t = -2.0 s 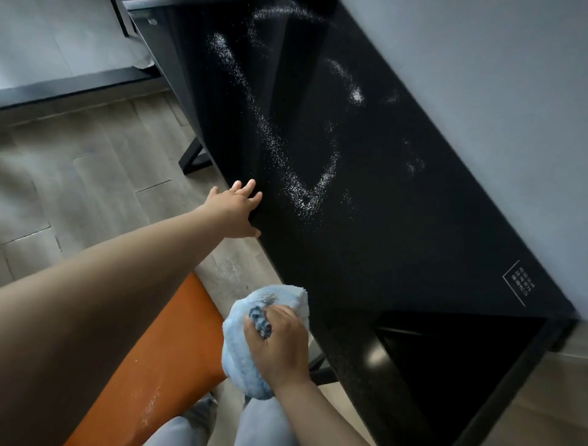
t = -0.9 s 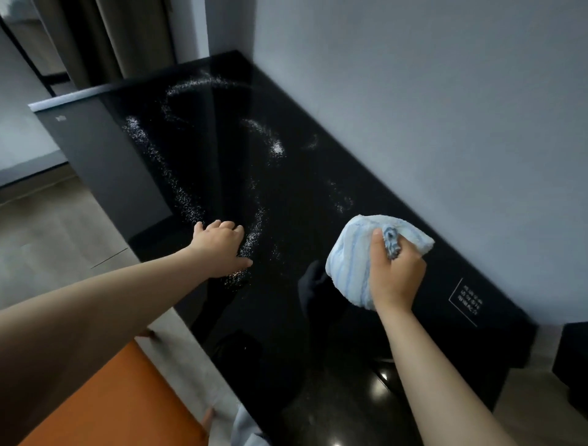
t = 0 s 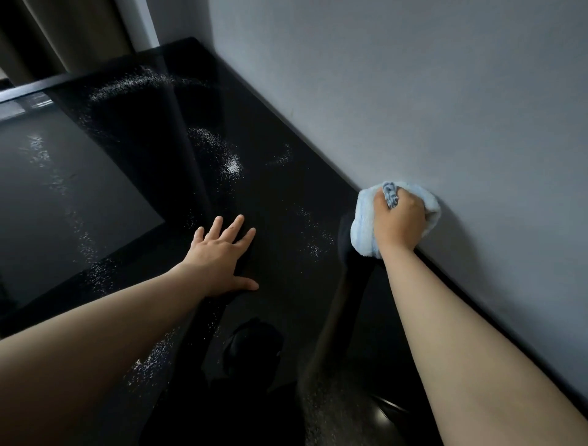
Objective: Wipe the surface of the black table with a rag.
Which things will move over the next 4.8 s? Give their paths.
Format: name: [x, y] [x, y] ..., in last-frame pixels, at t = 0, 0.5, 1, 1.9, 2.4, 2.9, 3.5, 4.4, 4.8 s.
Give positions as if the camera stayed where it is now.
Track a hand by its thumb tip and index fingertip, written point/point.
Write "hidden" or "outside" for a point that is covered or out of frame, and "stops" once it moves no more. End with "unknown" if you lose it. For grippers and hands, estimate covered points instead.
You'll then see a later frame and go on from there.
light blue striped rag: [389, 217] [372, 218] [358, 229] [313, 286] [287, 312] [266, 334] [226, 376] outside outside
left hand: [260, 284]/[254, 223] [259, 285]/[254, 223] [260, 286]/[255, 223] [251, 284]/[250, 222] [188, 323]/[165, 253] [179, 324]/[164, 257] [100, 403]/[105, 292] [89, 398]/[66, 304] [88, 397]/[64, 304]
right hand: [386, 191]/[384, 208] [361, 195]/[365, 210] [343, 208]/[347, 222] [287, 269]/[296, 258] [257, 295]/[267, 280] [232, 318]/[244, 299] [185, 362]/[202, 336] outside/[109, 427] outside

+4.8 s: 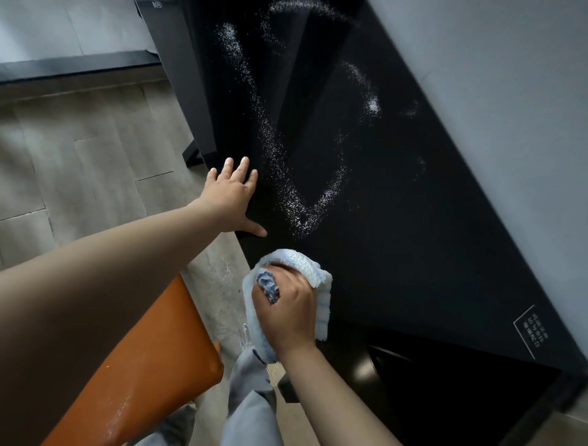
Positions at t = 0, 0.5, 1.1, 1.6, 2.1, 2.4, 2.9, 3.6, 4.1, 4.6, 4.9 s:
light blue striped rag: [286, 302] [248, 318] [333, 279] [468, 223] [516, 177] [495, 168] [473, 168] [448, 182] [425, 197] [400, 212] [388, 219]
left hand: [267, 233]/[255, 165] [254, 229]/[256, 167] [261, 220]/[263, 165] [340, 204]/[335, 151] [381, 198]/[378, 147] [378, 203]/[378, 141] [375, 206]/[375, 145] [376, 205]/[376, 145] [352, 182]/[346, 140] [319, 186]/[318, 149] [319, 186]/[317, 148]
right hand: [258, 278]/[260, 271] [228, 287]/[226, 297] [372, 248]/[350, 265] [508, 193]/[492, 223] [528, 153]/[522, 176] [492, 148]/[489, 161] [465, 147]/[464, 161] [436, 163]/[439, 159] [407, 181]/[410, 172] [382, 193]/[377, 187] [367, 200]/[364, 193]

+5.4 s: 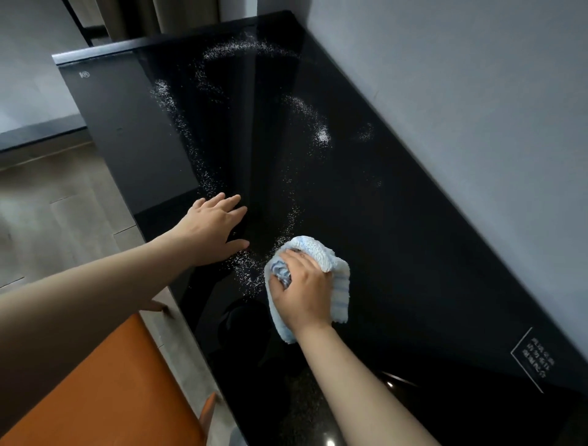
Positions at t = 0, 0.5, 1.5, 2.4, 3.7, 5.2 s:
light blue striped rag: [307, 286] [277, 307] [205, 364] outside hidden hidden
left hand: [251, 241]/[247, 200] [195, 281]/[187, 226] [118, 323]/[115, 276] outside unknown
right hand: [273, 270]/[279, 257] [241, 293]/[248, 275] [166, 362]/[163, 347] outside unknown

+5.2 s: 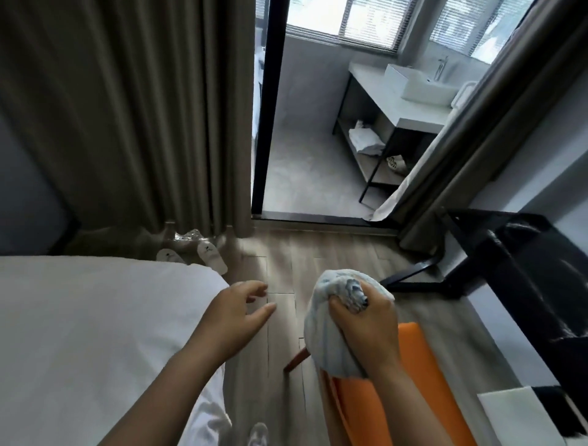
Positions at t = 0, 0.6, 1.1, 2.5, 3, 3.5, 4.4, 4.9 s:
light blue striped rag: [345, 320] [345, 202] [371, 174] [506, 201] [574, 231] outside outside outside
left hand: [275, 301]/[270, 281] [302, 186]/[301, 179] [337, 156]/[338, 152] [496, 183]/[505, 186] [542, 210]/[550, 214] [571, 231]/[578, 235] [581, 283]/outside [564, 287]/[579, 279]
right hand: [334, 297]/[334, 295] [342, 191]/[343, 187] [368, 166]/[373, 161] [513, 200]/[515, 197] [581, 231]/[581, 227] outside outside outside

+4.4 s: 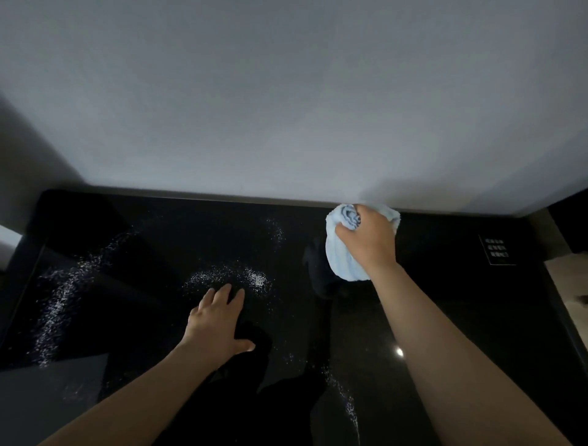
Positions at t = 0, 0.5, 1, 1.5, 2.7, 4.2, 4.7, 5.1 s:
light blue striped rag: [358, 240] [337, 232] [338, 240] [342, 264] [356, 365] outside outside outside
left hand: [258, 341]/[240, 280] [253, 353]/[237, 285] [252, 353]/[238, 285] [252, 354]/[237, 285] [268, 402]/[258, 325] outside/[269, 394] outside/[269, 402] outside/[270, 403]
right hand: [345, 223]/[345, 227] [322, 216]/[319, 218] [319, 228]/[317, 230] [321, 253]/[322, 240] [335, 348]/[337, 325] outside outside outside

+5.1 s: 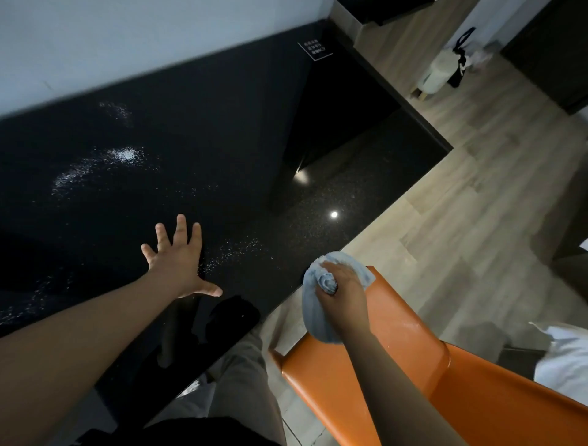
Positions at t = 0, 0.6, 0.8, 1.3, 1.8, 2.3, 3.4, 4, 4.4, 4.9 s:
light blue striped rag: [334, 294] [322, 245] [275, 191] [181, 102] [147, 85] [148, 91] [184, 130] [191, 137] [206, 155] [227, 180]
left hand: [222, 295]/[196, 223] [209, 269]/[178, 211] [181, 247]/[140, 198] [139, 227]/[79, 184] [145, 233]/[92, 183] [145, 232]/[94, 183] [145, 234]/[95, 183] stops
right hand: [319, 282]/[319, 276] [305, 236]/[308, 214] [255, 183]/[255, 160] [159, 94]/[151, 83] [131, 72]/[126, 67] [116, 85]/[123, 88] [156, 130]/[154, 121] [163, 137]/[162, 131] [180, 156]/[177, 144] [201, 184]/[195, 166]

